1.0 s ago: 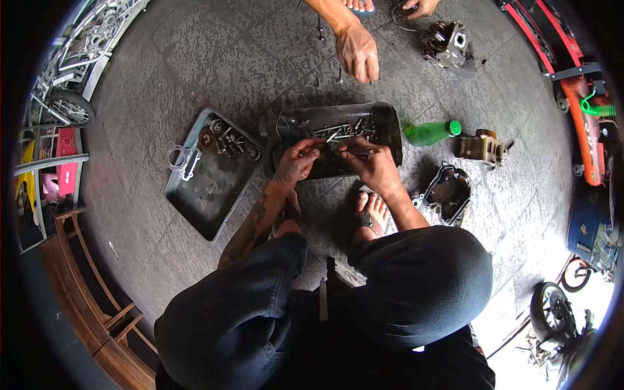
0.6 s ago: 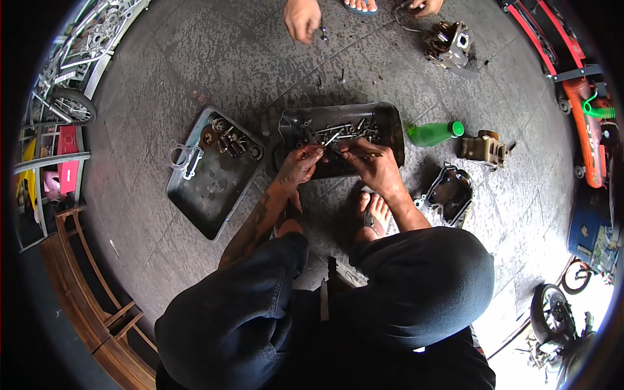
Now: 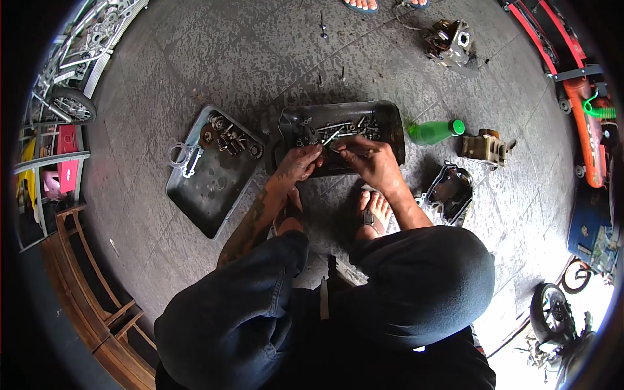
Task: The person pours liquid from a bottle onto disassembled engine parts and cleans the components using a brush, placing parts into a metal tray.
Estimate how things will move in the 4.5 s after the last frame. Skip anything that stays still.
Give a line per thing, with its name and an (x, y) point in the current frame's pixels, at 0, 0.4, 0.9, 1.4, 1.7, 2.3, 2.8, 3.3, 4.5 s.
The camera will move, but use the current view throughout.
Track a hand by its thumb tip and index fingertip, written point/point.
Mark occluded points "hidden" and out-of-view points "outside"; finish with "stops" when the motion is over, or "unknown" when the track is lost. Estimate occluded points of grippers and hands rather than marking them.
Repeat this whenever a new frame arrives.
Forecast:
wooden-handled paintbrush: (356, 149) (361, 144) (361, 145) (369, 140) (357, 141) (369, 137) (371, 138) (374, 134) (368, 144)
small ring-shaped metal engine part: (323, 149) (323, 145) (324, 145) (314, 142) (318, 142) (312, 142) (308, 144) (314, 146) (311, 150)
left hand: (321, 146)/(323, 158) (319, 146)/(324, 140) (322, 150)/(324, 143) (315, 146)/(314, 134) (309, 147)/(312, 131) (311, 146)/(317, 136) (319, 147)/(316, 131) (322, 152)/(305, 116) (323, 149)/(321, 139)
right hand: (345, 155)/(343, 146) (350, 147)/(349, 142) (349, 151)/(348, 145) (357, 145)/(358, 140) (349, 149)/(351, 142) (352, 138)/(352, 133) (357, 135)/(357, 130) (359, 135)/(359, 129) (351, 141)/(352, 133)

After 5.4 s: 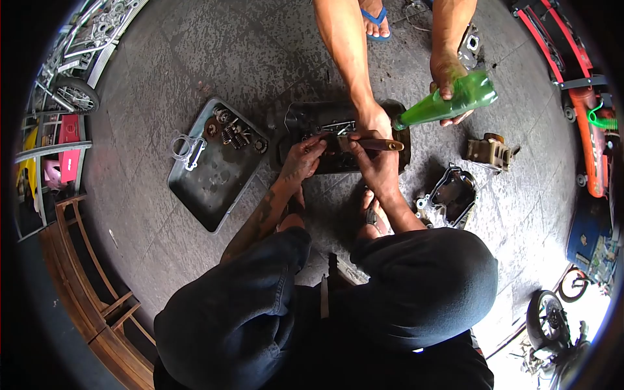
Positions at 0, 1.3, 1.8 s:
wooden-handled paintbrush: (370, 144) (358, 152) (370, 137)
left hand: (324, 140)/(329, 139) (313, 133)/(328, 143) (308, 132)/(323, 135)
right hand: (354, 143)/(356, 136) (346, 155)/(345, 144) (358, 145)/(361, 134)

